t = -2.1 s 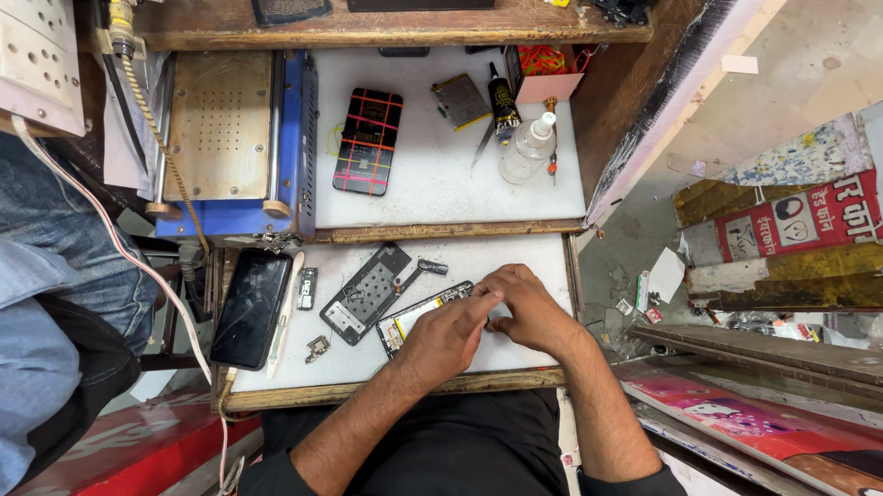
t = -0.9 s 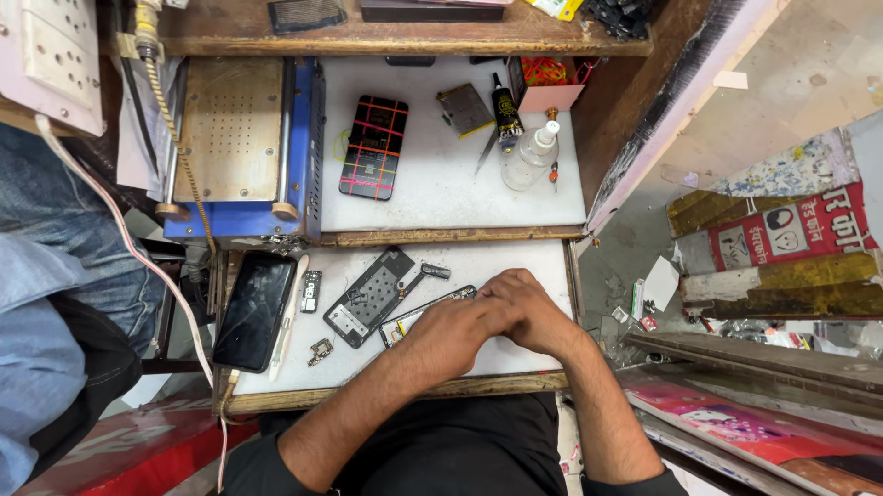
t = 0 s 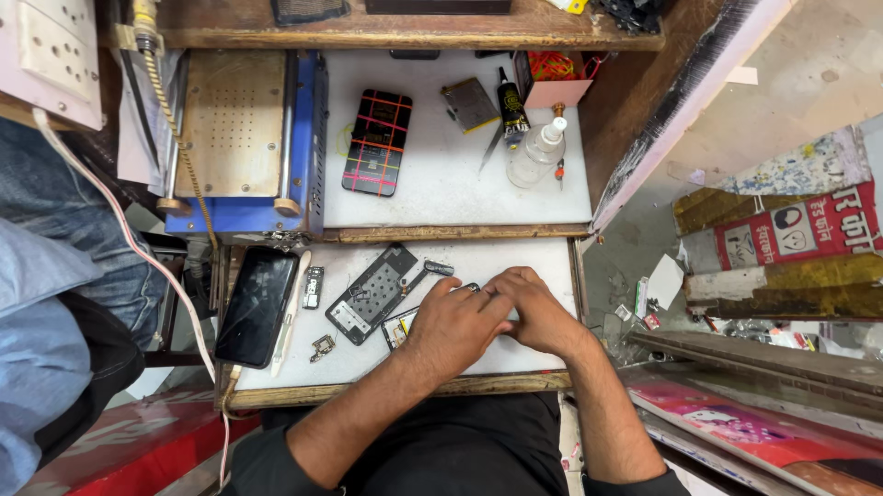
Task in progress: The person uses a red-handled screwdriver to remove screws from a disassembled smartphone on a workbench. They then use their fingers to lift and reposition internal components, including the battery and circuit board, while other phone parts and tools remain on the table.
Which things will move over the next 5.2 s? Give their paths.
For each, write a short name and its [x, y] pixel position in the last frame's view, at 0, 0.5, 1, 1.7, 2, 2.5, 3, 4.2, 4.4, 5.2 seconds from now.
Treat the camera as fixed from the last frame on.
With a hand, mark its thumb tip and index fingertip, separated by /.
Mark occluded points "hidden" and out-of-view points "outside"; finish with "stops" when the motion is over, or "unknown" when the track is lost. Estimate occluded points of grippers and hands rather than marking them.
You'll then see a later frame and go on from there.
red-handled screwdriver: hidden [450, 297] [414, 316] [355, 289] [356, 284] [452, 323] [457, 324] hidden hidden hidden
left hand: [490, 327]/[503, 308] [465, 304]/[456, 269] [422, 319]/[405, 284] [363, 290]/[363, 282] [361, 281]/[363, 280] [459, 334]/[446, 300] [467, 333]/[459, 304] [470, 348]/[487, 335] [473, 350]/[496, 336] [480, 340]/[487, 315]

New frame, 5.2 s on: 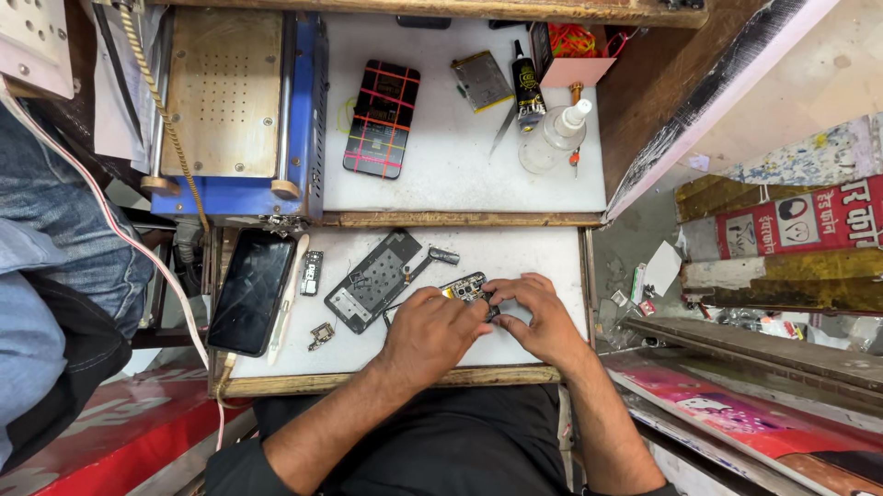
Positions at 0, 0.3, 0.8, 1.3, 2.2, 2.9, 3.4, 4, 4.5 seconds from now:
red-handled screwdriver: hidden hidden [399, 306] [328, 292] [344, 276] stops
left hand: [483, 332]/[491, 307] [482, 328]/[484, 297] [412, 313]/[394, 281] [339, 293]/[309, 261] [401, 275]/[401, 259] [477, 285]/[473, 287] stops

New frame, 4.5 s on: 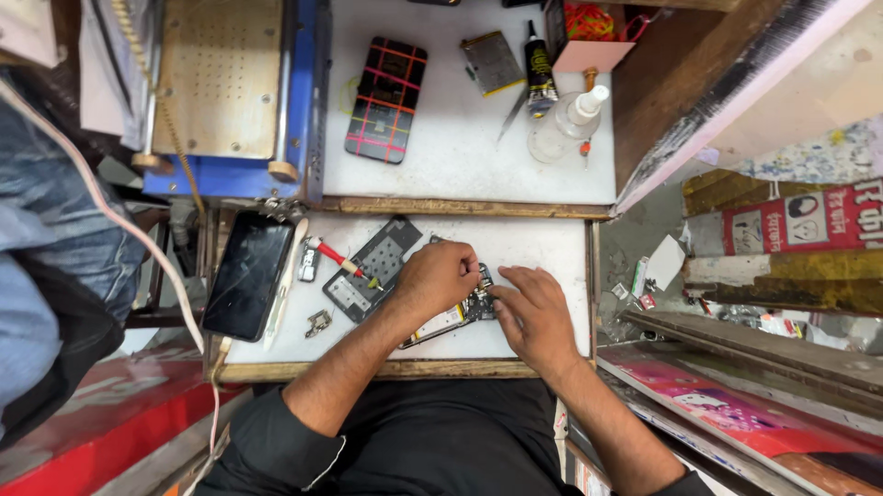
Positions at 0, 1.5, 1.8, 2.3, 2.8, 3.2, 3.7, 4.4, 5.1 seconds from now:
left hand: [473, 279]/[469, 276] [473, 328]/[477, 276] [481, 327]/[471, 274] [464, 314]/[455, 276] [476, 330]/[477, 286] [473, 326]/[472, 285] [475, 328]/[475, 290] [463, 314]/[464, 293] [363, 259]/[354, 260]
right hand: [498, 307]/[494, 289] [505, 303]/[503, 282] [502, 305]/[496, 283] [492, 311]/[490, 295] [495, 309]/[491, 294] [508, 307]/[497, 294] [506, 310]/[494, 301] [479, 317]/[484, 300] [477, 314]/[481, 299]

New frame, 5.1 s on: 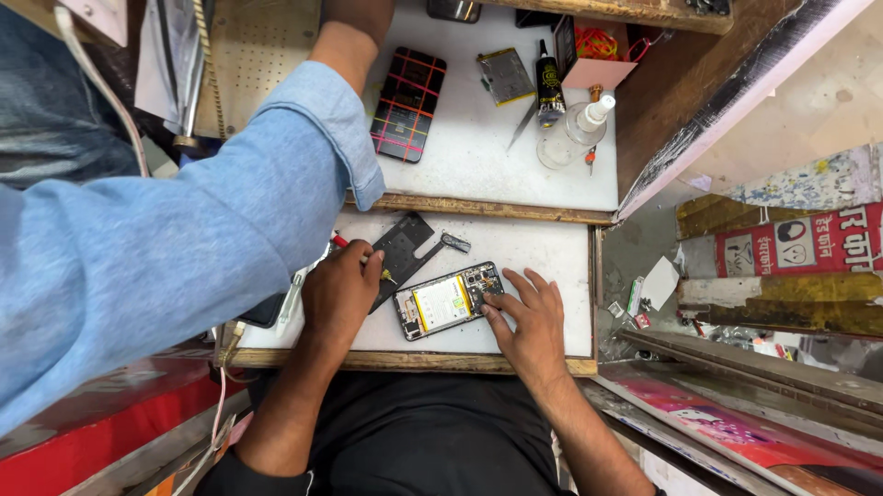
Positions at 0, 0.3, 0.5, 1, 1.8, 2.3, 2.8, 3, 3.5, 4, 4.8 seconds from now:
red-handled screwdriver: [353, 252] [359, 261] [358, 260] [347, 264] [333, 258] [328, 260] [325, 263] [310, 261] [369, 286] [490, 301] [471, 283]
left hand: [379, 254]/[369, 255] [371, 261]/[362, 251] [369, 268]/[336, 235] [357, 264]/[351, 246] [354, 258]/[354, 255] [358, 262]/[349, 265] [360, 262]/[338, 263] [345, 259]/[323, 254] [392, 300]/[349, 256] [480, 323]/[462, 280] [458, 308]/[431, 262]
right hand: [486, 312]/[490, 298] [486, 311]/[490, 299] [487, 309]/[490, 297] [461, 299]/[459, 283] [381, 279]/[379, 260] [393, 278]/[388, 272] [386, 275]/[381, 269] [379, 274]/[380, 264] [459, 262]/[449, 251] [497, 309]/[492, 294] [488, 314]/[485, 302]

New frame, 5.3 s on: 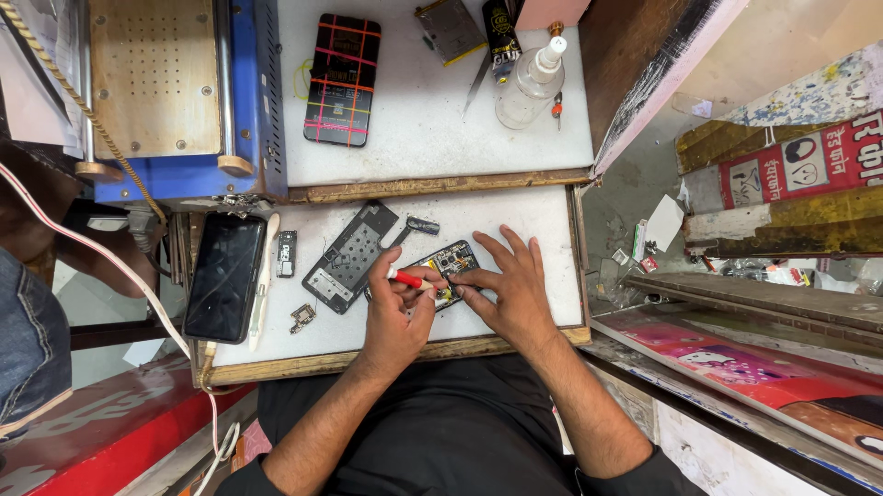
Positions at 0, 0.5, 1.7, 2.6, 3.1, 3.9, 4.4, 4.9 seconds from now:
red-handled screwdriver: [415, 281] [416, 282] [427, 291] [445, 295] [443, 290] [460, 300] [471, 306] [360, 252]
left hand: [431, 289]/[404, 246] [432, 289]/[406, 249] [441, 296]/[420, 264] [459, 307]/[486, 296] [461, 306]/[488, 291] [455, 311]/[492, 297] [464, 323]/[501, 310] [372, 257]/[370, 239]
right hand: [459, 294]/[458, 282] [458, 292]/[458, 280] [458, 294]/[456, 280] [471, 297]/[464, 281] [472, 296]/[465, 278] [472, 294]/[462, 274] [469, 302]/[464, 278] [474, 281]/[475, 252]

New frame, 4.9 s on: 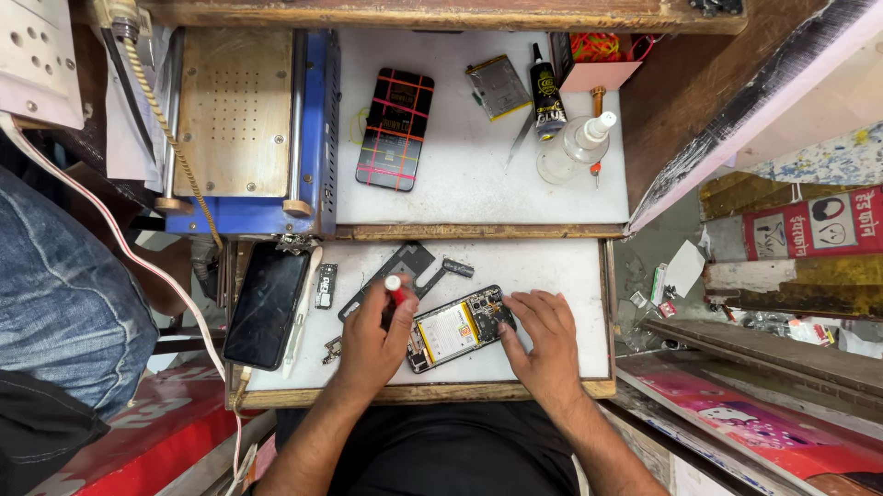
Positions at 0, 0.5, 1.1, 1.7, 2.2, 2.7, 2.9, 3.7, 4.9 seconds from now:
red-handled screwdriver: [397, 295] [464, 272] [475, 287] [485, 301] [479, 296] [479, 301] [460, 284] [344, 305] [359, 297]
left hand: [409, 301]/[407, 282] [452, 274]/[464, 262] [478, 293]/[480, 270] [490, 303]/[492, 282] [487, 303]/[478, 293] [474, 307]/[472, 290] [472, 296]/[462, 270] [354, 309]/[316, 276] [379, 299]/[333, 271]
right hand: [503, 328]/[506, 300] [501, 333]/[501, 306] [494, 341]/[490, 326] [493, 342]/[491, 327] [496, 340]/[489, 324] [492, 337]/[492, 310] [490, 336]/[485, 307] stops

